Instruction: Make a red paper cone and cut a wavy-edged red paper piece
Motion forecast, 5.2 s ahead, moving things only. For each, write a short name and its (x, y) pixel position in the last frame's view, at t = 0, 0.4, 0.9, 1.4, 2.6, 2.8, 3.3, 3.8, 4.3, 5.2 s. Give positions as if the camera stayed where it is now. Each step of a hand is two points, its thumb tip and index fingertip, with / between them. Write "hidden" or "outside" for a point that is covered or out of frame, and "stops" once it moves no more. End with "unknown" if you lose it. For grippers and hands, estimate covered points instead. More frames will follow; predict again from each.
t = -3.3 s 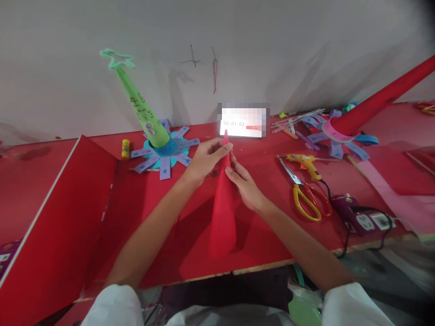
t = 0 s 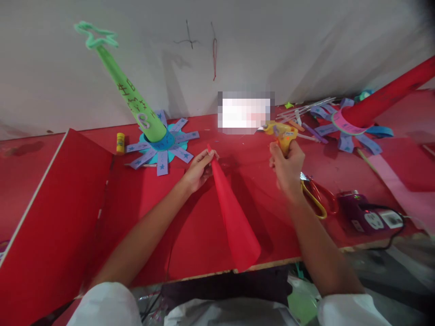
red paper cone: (235, 216) (226, 218) (251, 202) (251, 213) (254, 215) (256, 213) (255, 225) (246, 235) stops
yellow hot glue gun: hidden (293, 130) (275, 136) (248, 147) (250, 152) (246, 158) stops
left hand: (217, 150)/(216, 158) (217, 151)/(215, 153) (210, 157)/(205, 159) (212, 170)/(205, 166) (211, 172)/(206, 169) (212, 174)/(207, 172) (214, 177)/(210, 174) (218, 171)/(212, 166) (214, 171)/(215, 160) (223, 176)/(223, 178)

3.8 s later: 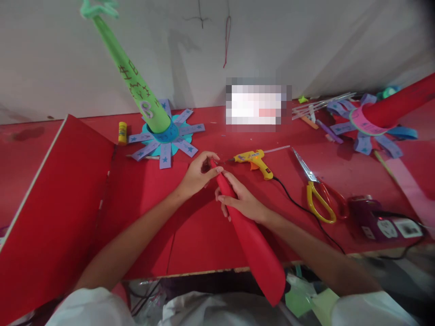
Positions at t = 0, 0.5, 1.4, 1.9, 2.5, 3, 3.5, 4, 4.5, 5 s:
red paper cone: (250, 235) (250, 234) (249, 236) (245, 233) (243, 228) (243, 226) (239, 232) (236, 238) stops
yellow hot glue gun: (254, 158) (254, 158) (254, 158) (254, 158) (254, 158) (253, 159) (263, 146) (250, 150) stops
left hand: (223, 167)/(218, 161) (220, 167)/(220, 155) (230, 172)/(228, 175) (230, 174)/(230, 175) (226, 169)/(226, 171) (221, 164)/(220, 168) (225, 168)/(222, 170) (229, 172)/(228, 174) stops
right hand: (217, 198)/(215, 170) (221, 194)/(219, 166) (223, 190)/(225, 176) (221, 189)/(222, 177) (226, 181)/(225, 178) (252, 167)/(265, 165) (258, 162)/(268, 153) (252, 165)/(259, 155) (253, 166)/(256, 158) (253, 166)/(256, 159)

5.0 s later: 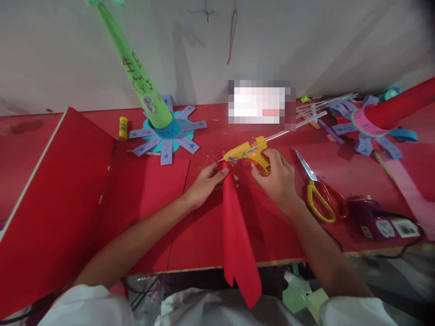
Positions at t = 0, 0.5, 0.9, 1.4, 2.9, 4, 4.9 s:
red paper cone: (237, 235) (237, 235) (236, 235) (237, 235) (236, 219) stops
yellow hot glue gun: (251, 149) (254, 148) (269, 146) (280, 151) (281, 155) stops
left hand: (231, 168)/(232, 169) (231, 168)/(231, 170) (231, 168)/(230, 169) (230, 168)/(231, 170) (225, 159)/(227, 154) (222, 164)/(225, 148) (210, 153)/(204, 164)
right hand: (255, 163)/(258, 157) (246, 165)/(261, 152) (259, 162)/(275, 153) (271, 161)/(286, 155) (219, 191)/(226, 166) (220, 193)/(226, 164) (220, 197)/(226, 164)

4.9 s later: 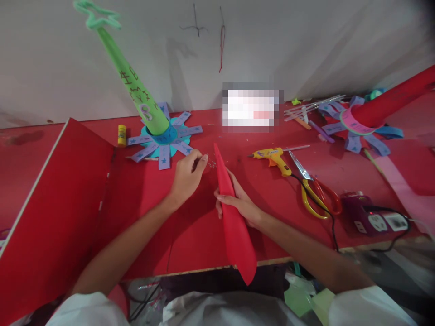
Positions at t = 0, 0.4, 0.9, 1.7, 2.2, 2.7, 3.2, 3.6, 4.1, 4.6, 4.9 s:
red paper cone: (234, 220) (233, 223) (231, 224) (231, 224) (231, 224) (231, 224) (236, 218) (234, 214) (218, 192) (217, 201) (217, 196)
left hand: (206, 156)/(201, 168) (212, 158)/(208, 167) (213, 157)/(205, 168) (212, 157)/(206, 168) (211, 158)/(206, 168) (211, 157)/(206, 168) (222, 162)/(220, 169) (224, 166)/(224, 172) (217, 155)/(210, 161) (223, 160)/(216, 163) (221, 159)/(215, 161)
right hand: (216, 198)/(222, 166) (214, 202)/(215, 173) (211, 202)/(214, 172) (210, 203)/(214, 172) (211, 204)/(214, 173) (210, 204)/(214, 173) (220, 195)/(217, 184) (227, 189)/(215, 186) (214, 194)/(209, 177) (217, 201)/(207, 187) (221, 201)/(206, 187)

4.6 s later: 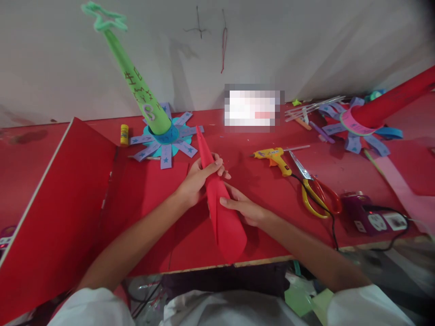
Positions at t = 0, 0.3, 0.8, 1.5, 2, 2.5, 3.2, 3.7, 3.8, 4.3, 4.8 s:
red paper cone: (219, 199) (219, 195) (211, 185) (215, 193) (213, 178) (212, 178) (206, 173) (208, 176) (208, 176) (210, 178) (214, 182)
left hand: (225, 159)/(218, 162) (223, 158)/(217, 160) (212, 147)/(207, 151) (217, 150)/(211, 151) (222, 154)/(211, 147) (218, 152)/(208, 142) (213, 148)/(203, 144) (213, 150)/(203, 143) (213, 149)/(203, 142) (215, 151)/(207, 142) (221, 158)/(211, 141)
right hand: (219, 199)/(208, 186) (223, 199)/(208, 186) (217, 202)/(208, 188) (217, 205)/(208, 185) (218, 199)/(213, 176) (220, 191)/(212, 181) (219, 206)/(213, 168) (217, 201)/(212, 170) (218, 200)/(212, 170) (224, 193)/(212, 174) (218, 196)/(208, 177)

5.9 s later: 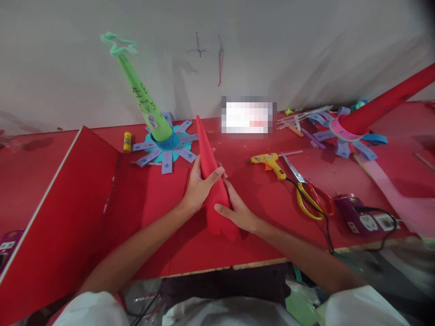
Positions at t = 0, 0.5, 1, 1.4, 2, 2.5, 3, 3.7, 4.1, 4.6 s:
red paper cone: (215, 186) (235, 149) (227, 162) (228, 162) (227, 162) (227, 163) (226, 162) (226, 162) (225, 162) (221, 161)
left hand: (222, 166)/(215, 152) (197, 146)/(199, 131) (197, 151)/(199, 134) (199, 152)/(200, 138) (199, 151)/(200, 146) (198, 150)/(193, 148) (197, 151)/(192, 149) (196, 149)/(192, 149) (194, 148)/(190, 148) (192, 145)/(185, 146)
right hand: (214, 203)/(214, 173) (246, 177)/(250, 149) (246, 179)/(240, 157) (247, 178)/(241, 156) (247, 179)/(241, 156) (247, 179)/(241, 157) (247, 179)/(240, 157) (246, 179)/(240, 156) (243, 180)/(239, 157) (239, 183)/(238, 158)

